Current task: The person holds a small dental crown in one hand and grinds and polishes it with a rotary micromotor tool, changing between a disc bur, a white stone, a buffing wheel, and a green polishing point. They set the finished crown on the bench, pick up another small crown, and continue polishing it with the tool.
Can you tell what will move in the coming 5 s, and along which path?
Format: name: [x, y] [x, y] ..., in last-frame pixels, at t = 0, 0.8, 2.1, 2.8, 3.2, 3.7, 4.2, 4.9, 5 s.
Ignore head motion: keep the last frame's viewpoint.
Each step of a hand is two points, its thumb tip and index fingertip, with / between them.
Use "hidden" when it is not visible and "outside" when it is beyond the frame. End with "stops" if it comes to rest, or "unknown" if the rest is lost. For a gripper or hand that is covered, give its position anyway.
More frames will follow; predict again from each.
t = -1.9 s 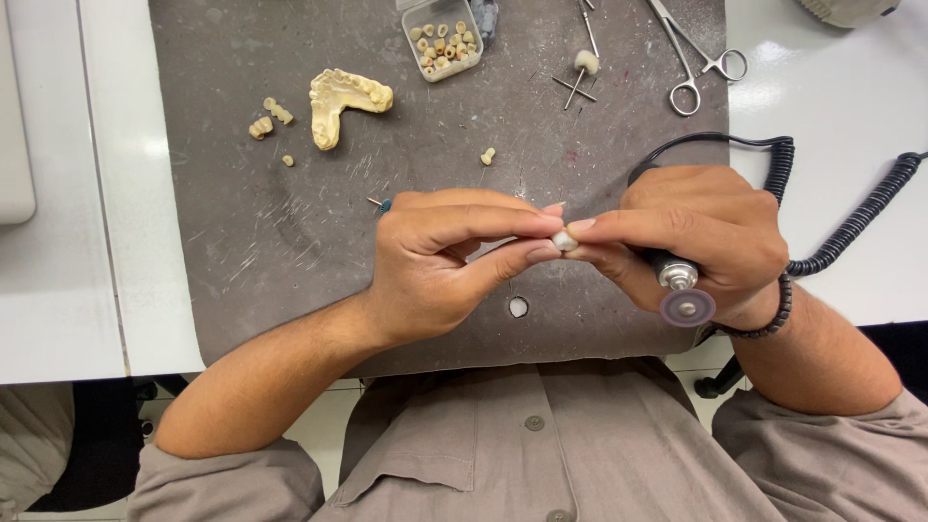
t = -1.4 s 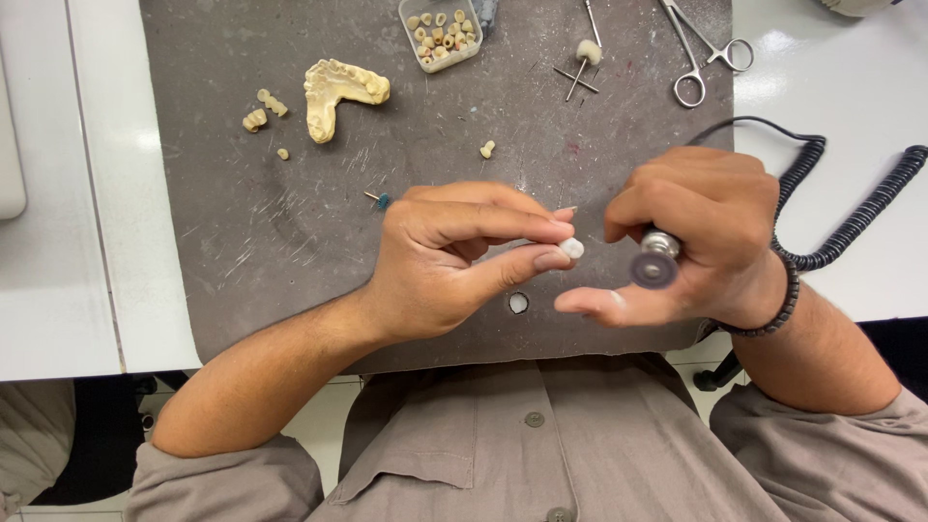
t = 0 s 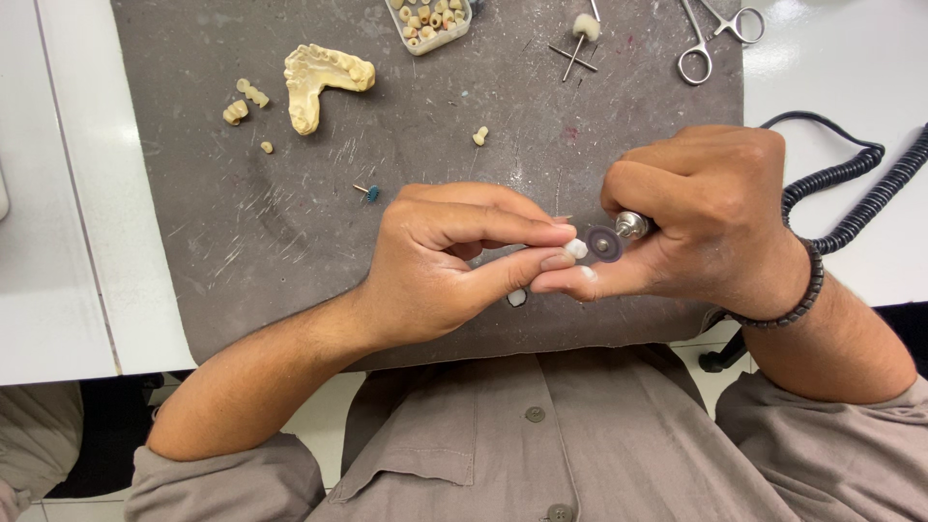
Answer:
white dental crown: [576, 248] [568, 256] [557, 313] [553, 299] [541, 283] [535, 281] [534, 284] [534, 295] [537, 298]
black micromotor handpiece: [645, 222] [639, 236] [609, 281] [630, 278] [642, 299] [638, 302] [633, 308] [615, 288] [617, 284]
purple disc bur: [603, 245] [602, 261] [578, 317] [610, 310] [656, 351] [653, 354] [647, 358] [600, 320] [590, 314]
left hand: [540, 257]/[561, 238] [536, 264]/[552, 244] [539, 318]/[551, 301] [528, 309]/[541, 288] [518, 294]/[522, 283] [515, 293]/[519, 283] [508, 297]/[513, 286] [513, 302]/[525, 286] [516, 308]/[524, 295]
right hand: [538, 289]/[653, 223] [541, 289]/[648, 230] [530, 332]/[633, 281] [549, 300]/[630, 272] [558, 275]/[557, 258] [554, 277]/[554, 257] [552, 269]/[549, 260] [531, 290]/[588, 270] [528, 297]/[614, 273]

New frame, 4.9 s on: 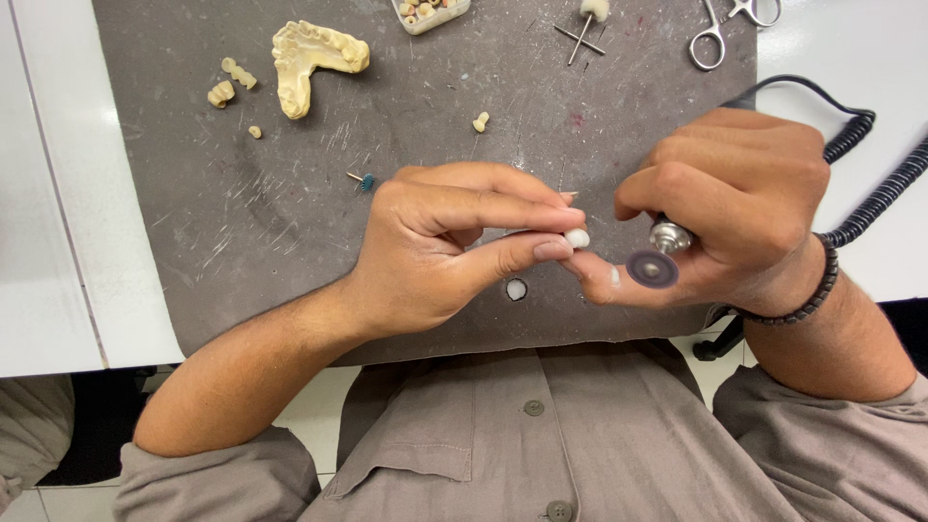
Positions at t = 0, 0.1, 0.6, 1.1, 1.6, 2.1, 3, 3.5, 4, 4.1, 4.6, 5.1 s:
white dental crown: [577, 238] [579, 243] [581, 252] [581, 251] [579, 251] [577, 252] [575, 254] [574, 254] [574, 255] [569, 247] [540, 212] [544, 225]
black micromotor handpiece: [673, 229] [673, 227] [654, 232] [652, 233] [651, 232] [648, 234] [641, 237] [641, 235] [645, 234] [661, 232] [685, 254] [660, 279]
purple disc bur: [652, 268] [639, 263] [605, 264] [602, 261] [600, 260] [597, 260] [594, 264] [594, 262] [599, 260] [621, 258] [698, 299] [673, 327]
left hand: [551, 248]/[567, 226] [554, 255]/[566, 238] [559, 254]/[578, 239] [561, 256]/[580, 237] [563, 255]/[576, 243] [562, 259]/[571, 247] [557, 261]/[566, 250] [556, 264]/[564, 252] [550, 263]/[561, 251] [546, 258]/[556, 242] [513, 227]/[527, 208] [516, 240]/[534, 218]
right hand: [569, 235]/[639, 211] [565, 245]/[669, 214] [568, 257]/[709, 225] [566, 267]/[706, 228] [566, 271]/[704, 228] [565, 268]/[700, 230] [558, 278]/[693, 233] [558, 276]/[688, 234] [562, 275]/[681, 225] [561, 235]/[658, 216] [566, 233]/[583, 193] [564, 233]/[563, 215]

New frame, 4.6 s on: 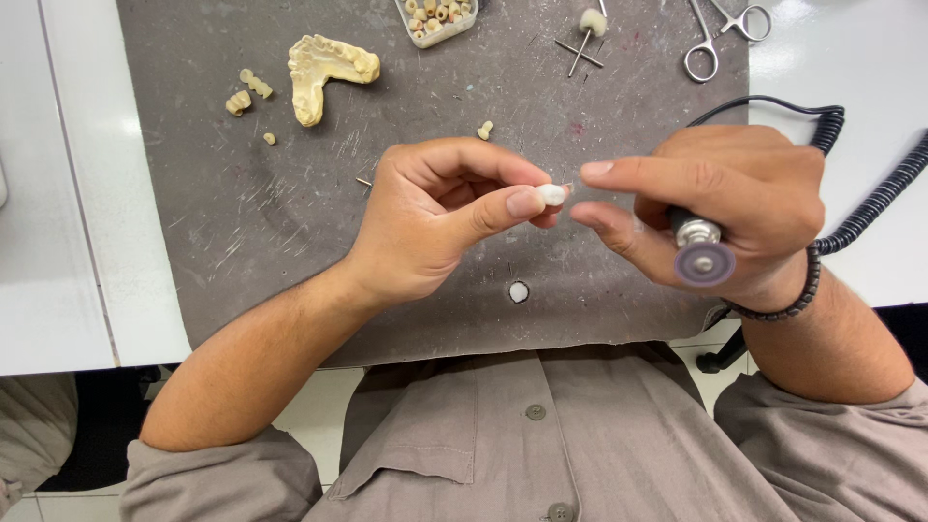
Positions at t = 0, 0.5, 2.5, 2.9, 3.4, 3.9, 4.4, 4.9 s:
white dental crown: [551, 194] [556, 207] [498, 179] stops
black micromotor handpiece: [690, 222] [667, 244] [658, 111] [641, 139] [613, 214] [551, 157] [529, 148] [561, 227]
purple disc bur: [703, 264] [681, 291] [618, 72] [593, 94] [573, 109] [460, 36] [460, 26] [532, 72]
right hand: [577, 207]/[596, 165] [576, 207]/[577, 184] [591, 122]/[613, 92] [602, 154]/[603, 70] [582, 230]/[698, 162] [535, 213]/[545, 163] [523, 243]/[540, 203] [578, 151]/[589, 63]

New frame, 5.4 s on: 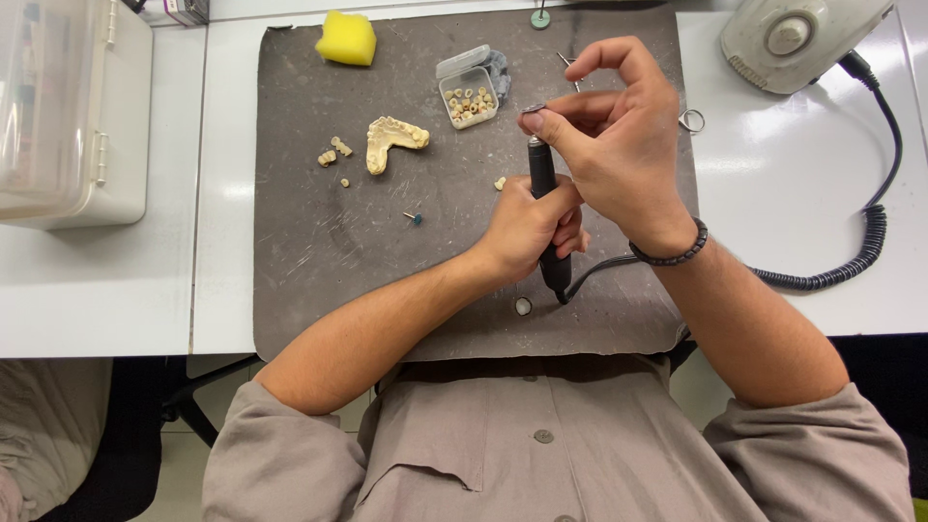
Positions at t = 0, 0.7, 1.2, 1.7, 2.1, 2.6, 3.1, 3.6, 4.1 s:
black micromotor handpiece: [548, 215] [548, 218] [545, 211] [540, 210] [535, 209] [555, 235] [539, 207] [413, 124] [529, 200]
purple disc bur: [534, 110] [536, 115] [528, 104] [518, 99] [509, 88] [512, 82] stops
white buffing wheel: [578, 114] [578, 114] [578, 114] [578, 114] [578, 114] [578, 114] [578, 114] [576, 111] [590, 50]
left hand: [583, 188]/[563, 218] [583, 189]/[566, 220] [576, 186]/[560, 217] [570, 182]/[555, 216] [565, 170]/[544, 210] [593, 199]/[562, 235] [578, 169]/[548, 219] [430, 59]/[398, 120] [584, 187]/[540, 223]
right hand: [536, 113]/[573, 69] [543, 123]/[535, 129] [533, 113]/[527, 121] [524, 108]/[516, 114] [512, 96]/[504, 104] [553, 22]/[555, 25] [547, 17]/outside [569, 122]/[592, 100] [594, 70]/[596, 48]

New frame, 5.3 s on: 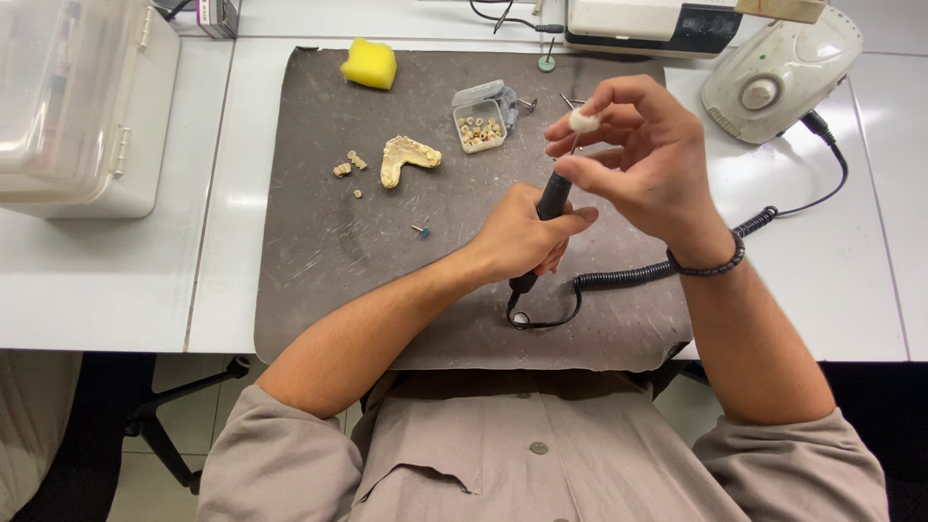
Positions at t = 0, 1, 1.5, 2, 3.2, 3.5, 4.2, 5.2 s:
white dental crown: [514, 230] [514, 230] [514, 230] [514, 230] [514, 230] [514, 230] [514, 230] [553, 166]
black micromotor handpiece: [541, 226] [526, 223] [499, 159] [598, 145] [619, 176] [609, 178] [616, 175] [611, 186]
white buffing wheel: [583, 120] [542, 128] [445, 80] [577, 50] [620, 140] [606, 146] [602, 147] [596, 160]
left hand: [593, 215]/[559, 245] [564, 200]/[553, 219] [528, 126]/[534, 147] [525, 199]/[525, 179] [538, 160]/[547, 135] [549, 170]/[560, 147] [513, 192]/[503, 187] [552, 179]/[553, 163]
right hand: [567, 156]/[592, 117] [533, 179]/[567, 124] [497, 201]/[518, 124] [569, 143]/[583, 121] [582, 158]/[591, 139] [558, 167]/[563, 155] [573, 150]/[589, 153] [560, 187]/[567, 175]

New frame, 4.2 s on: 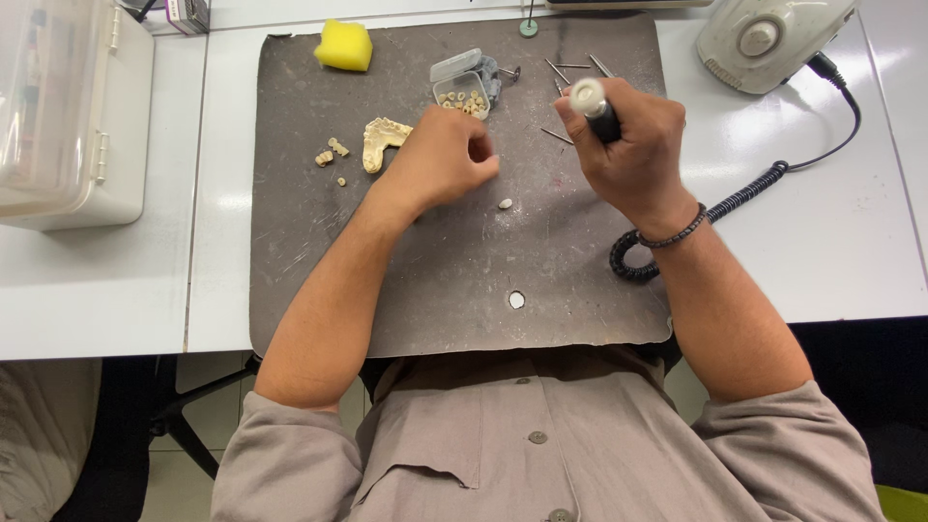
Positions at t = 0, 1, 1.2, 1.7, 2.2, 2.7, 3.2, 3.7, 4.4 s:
white dental crown: [505, 203] [535, 121] [537, 122] [550, 141] [550, 144] [553, 146] [556, 143] [524, 105] [526, 102]
black micromotor handpiece: [605, 126] [600, 138] [599, 142] [591, 146] [586, 154] [590, 150] [603, 144] [702, 93] [706, 79]
white buffing wheel: [587, 96] [581, 110] [580, 119] [566, 134] [561, 143] [564, 138] [577, 133] [685, 66] [694, 48]
left hand: [499, 158]/[488, 154] [533, 135]/[532, 116] [533, 141]/[535, 109] [540, 154]/[545, 136] [539, 155]/[544, 136] [541, 155]/[547, 137] [544, 152]/[550, 137] [523, 115]/[519, 100] [522, 114]/[520, 100]
right hand: [556, 102]/[574, 104] [544, 144]/[551, 131] [529, 166]/[576, 148] [519, 174]/[584, 161] [518, 174]/[573, 163] [519, 177]/[582, 162] [523, 174]/[600, 156] [642, 125]/[696, 76] [648, 91]/[692, 71]

